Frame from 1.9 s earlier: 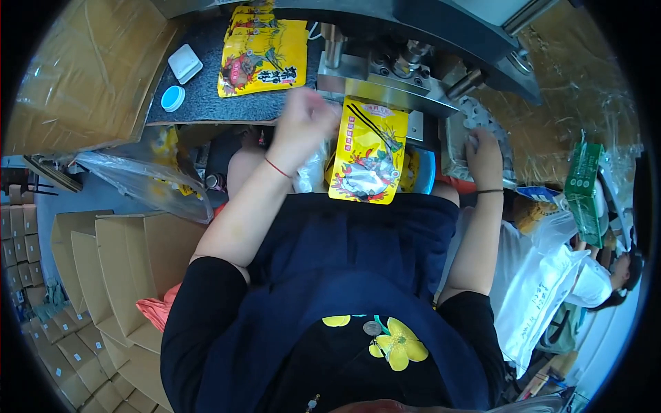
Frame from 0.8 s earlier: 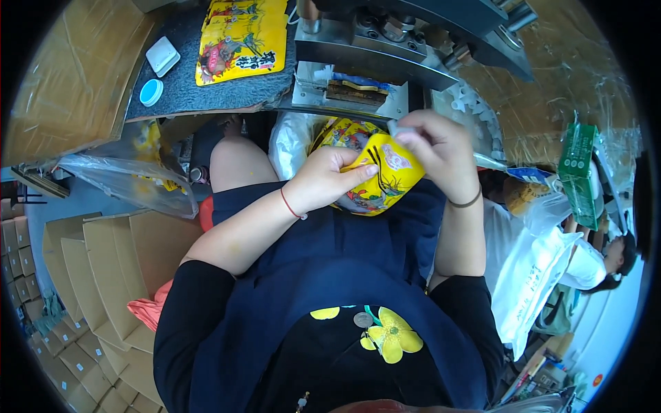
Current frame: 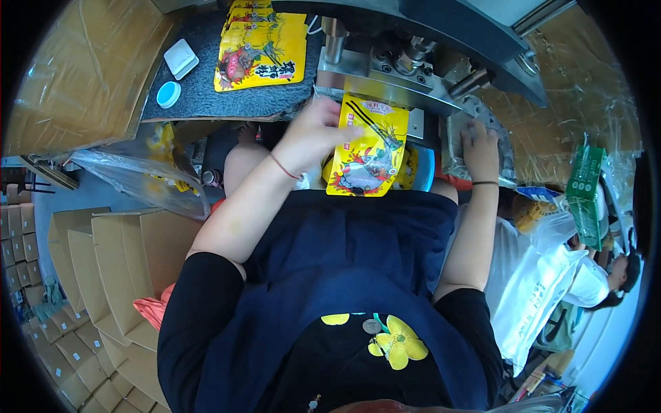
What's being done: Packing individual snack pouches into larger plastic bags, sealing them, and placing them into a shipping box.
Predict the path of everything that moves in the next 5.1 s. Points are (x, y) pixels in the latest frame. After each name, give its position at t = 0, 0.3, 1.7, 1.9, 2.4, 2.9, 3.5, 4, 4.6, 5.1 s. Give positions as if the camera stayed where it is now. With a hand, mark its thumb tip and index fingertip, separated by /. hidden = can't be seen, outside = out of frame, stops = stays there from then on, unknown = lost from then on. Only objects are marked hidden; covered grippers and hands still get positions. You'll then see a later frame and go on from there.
yellow spout pouch: (368, 148) (340, 157) (340, 157) (340, 157) (340, 157) (340, 157) hidden hidden hidden hidden
yellow spout pouch: (260, 65) (269, 84) (399, 201) (399, 203) (383, 186) (375, 154) (375, 154) hidden hidden hidden
yellow spout pouch: hidden hidden (267, 72) (267, 72) (267, 72) (260, 70) (345, 146) (379, 177) (367, 150) hidden
yellow spout pouch: hidden hidden hidden hidden hidden hidden (265, 74) (265, 74) (262, 74) (354, 152)
white plastic spout: hidden hidden (434, 163) (428, 159) (407, 137) hidden hidden hidden hidden hidden
left hand: (348, 125)/(349, 109) (286, 107)/(281, 80) (390, 194)/(395, 199) (389, 199)/(392, 202) (377, 196)/(384, 186) (301, 80)/(279, 56) (336, 163)/(328, 161) (375, 189)/(384, 176) (289, 87)/(274, 54) (345, 163)/(342, 160)
right hand: (468, 130)/(474, 120) (473, 132)/(480, 128) (441, 165)/(442, 163) (437, 160)/(438, 159) (465, 138)/(469, 125) (466, 140)/(470, 128) (406, 142)/(406, 131) (464, 123)/(470, 107) (472, 126)/(474, 112) (409, 145)/(410, 128)

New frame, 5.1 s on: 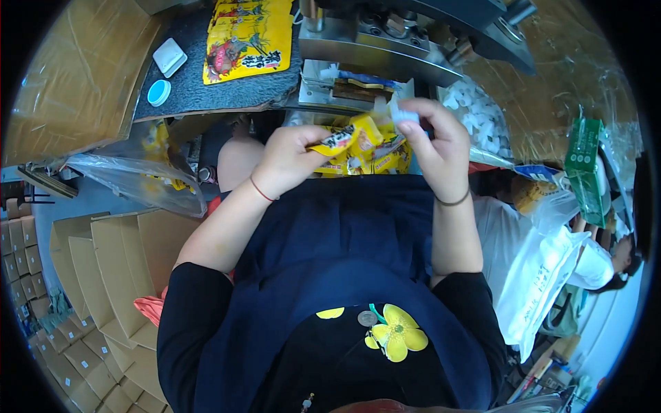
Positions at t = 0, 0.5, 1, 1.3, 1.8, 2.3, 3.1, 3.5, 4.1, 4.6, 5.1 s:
yellow spout pouch: (346, 137) (371, 154) (363, 133) (363, 133) hidden hidden hidden hidden hidden hidden hidden
yellow spout pouch: (247, 56) (247, 56) (243, 53) (271, 93) (372, 177) (359, 133) hidden hidden hidden hidden hidden
yellow spout pouch: hidden hidden hidden (249, 58) (249, 58) (249, 58) (353, 140) (370, 165) (359, 132) (360, 134) hidden
yellow spout pouch: hidden hidden hidden hidden hidden hidden (247, 55) (247, 55) (247, 55) (264, 95) (368, 158)
white plastic spout: (401, 115) (389, 100) hidden hidden hidden hidden hidden hidden hidden hidden hidden
white plastic spout: hidden hidden hidden (440, 124) (403, 134) hidden hidden hidden hidden hidden hidden
left hand: (338, 149)/(335, 146) (369, 164)/(377, 152) (277, 66)/(253, 39) (267, 113)/(271, 102) (370, 166)/(376, 171) (346, 121)/(348, 106) (341, 145)/(339, 141) (367, 168)/(375, 159) (352, 122)/(358, 110) (267, 110)/(271, 89) (356, 158)/(359, 161)
right hand: (400, 126)/(400, 109) (457, 117)/(456, 106) (460, 120)/(462, 109) (445, 119)/(446, 117) (409, 120)/(405, 120) (451, 114)/(452, 102) (390, 112)/(389, 102) (448, 113)/(450, 98) (457, 117)/(461, 112) (463, 120)/(464, 113) (405, 115)/(401, 109)

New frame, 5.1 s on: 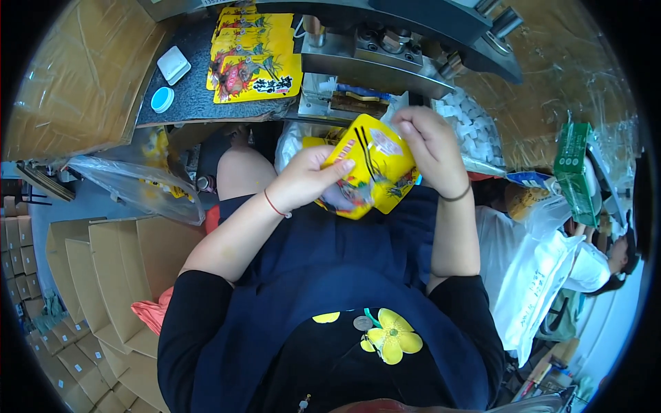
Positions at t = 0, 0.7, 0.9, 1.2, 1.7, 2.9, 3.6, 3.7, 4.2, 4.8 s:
yellow spout pouch: (365, 166) (357, 141) (357, 141) (357, 141) hidden hidden hidden hidden hidden hidden
yellow spout pouch: (258, 78) (258, 78) (263, 90) (309, 135) (376, 183) hidden hidden hidden hidden hidden
yellow spout pouch: hidden hidden hidden (250, 61) (250, 61) (344, 141) (378, 187) (378, 188) (360, 141) (358, 142)
yellow spout pouch: hidden hidden hidden hidden hidden (252, 62) (252, 62) (252, 62) (252, 62) (267, 104)
white plastic spout: hidden hidden hidden (391, 141) (406, 138) hidden hidden hidden hidden hidden
white plastic spout: hidden hidden hidden hidden hidden (380, 114) (405, 146) hidden hidden hidden
left hand: (353, 166)/(356, 169) (313, 97)/(294, 78) (276, 106)/(277, 79) (295, 149)/(299, 136) (373, 186)/(378, 182) (325, 154)/(324, 153) (372, 185)/(373, 187) (373, 183)/(376, 188) (355, 149)/(364, 139) (278, 120)/(277, 96)
right hand: (400, 125)/(396, 119) (447, 127)/(451, 115) (449, 128)/(455, 116) (403, 142)/(403, 136) (420, 135)/(419, 128) (385, 123)/(385, 117) (411, 142)/(410, 145) (411, 143)/(409, 144) (446, 124)/(446, 105) (466, 127)/(470, 116)

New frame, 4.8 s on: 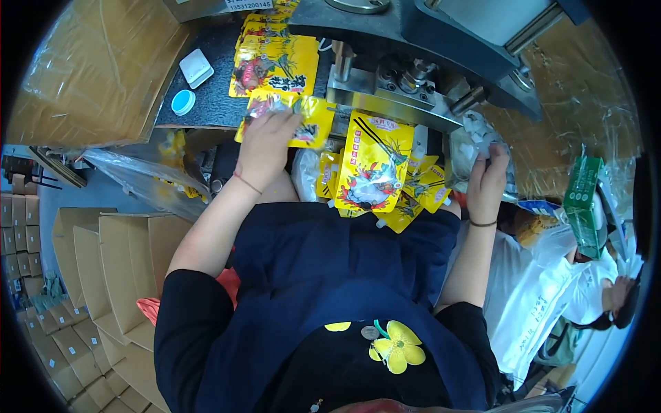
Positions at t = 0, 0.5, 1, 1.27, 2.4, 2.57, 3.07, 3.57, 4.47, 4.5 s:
yellow spout pouch: (287, 119) (379, 185) (374, 161) (372, 161) hidden hidden hidden hidden hidden hidden
yellow spout pouch: (274, 76) (274, 76) (274, 76) (273, 75) (392, 204) (395, 212) (398, 216) (373, 159) stops
yellow spout pouch: hidden hidden hidden hidden (274, 76) (274, 76) (274, 76) (274, 76) (355, 169) (359, 171)
white plastic spout: hidden hidden hidden hidden hidden hidden hidden hidden (455, 154) (442, 160)
left hand: (298, 135)/(298, 111) (373, 189)/(376, 192) (373, 158)/(379, 146) (288, 80)/(273, 57) (381, 202)/(381, 201) (386, 206)/(390, 209) (391, 215)/(395, 217) (371, 166)/(379, 157) (344, 183)/(340, 179) (348, 185)/(344, 180)
right hand: (481, 153)/(485, 142) (405, 154)/(406, 147) (464, 153)/(464, 141) (467, 148)/(470, 138) (417, 157)/(423, 154) (418, 175)/(428, 163) (417, 190)/(428, 175) (467, 155)/(476, 143) (455, 161)/(460, 146) (446, 164)/(449, 150)

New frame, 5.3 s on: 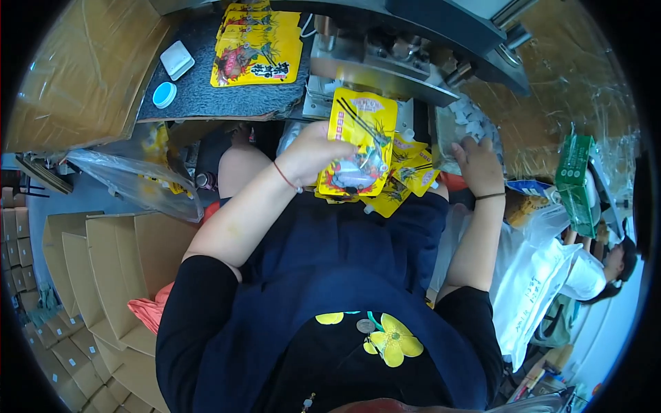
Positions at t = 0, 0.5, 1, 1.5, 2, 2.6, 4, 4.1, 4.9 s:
yellow spout pouch: (255, 63) (266, 83) (354, 157) (369, 163) (358, 147) hidden hidden hidden hidden
yellow spout pouch: hidden hidden (258, 67) (258, 67) (253, 70) (355, 163) (365, 152) hidden hidden
yellow spout pouch: hidden hidden hidden hidden hidden (252, 63) (331, 141) (352, 154) (356, 146)
white plastic spout: hidden hidden (383, 126) (387, 112) hidden hidden hidden hidden hidden
white plastic spout: hidden hidden hidden hidden (435, 154) (381, 123) (368, 102) hidden hidden
left hand: (357, 153)/(364, 142) (281, 107)/(284, 85) (344, 167)/(341, 166) (367, 175)/(377, 161) (281, 88)/(269, 62) (343, 169)/(340, 168) (319, 153)/(316, 152) (336, 163)/(333, 161) (319, 100)/(304, 86)
right hand: (456, 147)/(464, 147) (464, 138)/(463, 131) (391, 134)/(389, 129) (465, 128)/(446, 128) (432, 159)/(427, 149) (389, 127)/(390, 127) (403, 140)/(398, 131) (393, 130)/(391, 120) (453, 135)/(456, 124)

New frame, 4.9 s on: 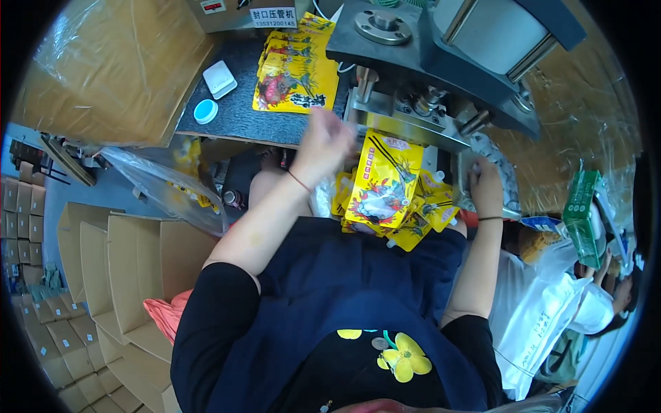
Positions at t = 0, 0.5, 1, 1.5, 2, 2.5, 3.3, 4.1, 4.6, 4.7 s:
yellow spout pouch: (295, 92) (330, 140) (404, 221) (406, 226) (385, 180) (384, 180) hidden hidden hidden hidden
yellow spout pouch: hidden (295, 91) (295, 91) (295, 91) (295, 91) (301, 136) (398, 222) (402, 225) (384, 178) (384, 179)
left hand: (352, 133)/(339, 119) (312, 156)/(315, 153) (394, 219)/(400, 220) (399, 224)/(406, 224) (378, 164)/(378, 155) (295, 153)/(302, 139) (401, 222)/(402, 222) (401, 226)/(407, 225) (385, 173)/(392, 166) (381, 167)/(383, 160)
right hand: (473, 172)/(476, 162) (443, 187)/(445, 179) (440, 183)/(438, 183) (440, 188)/(441, 186) (475, 175)/(478, 166) (480, 168)/(483, 159) (436, 176)/(435, 175) (453, 174)/(452, 167) (466, 189)/(466, 185) (467, 188)/(466, 183)

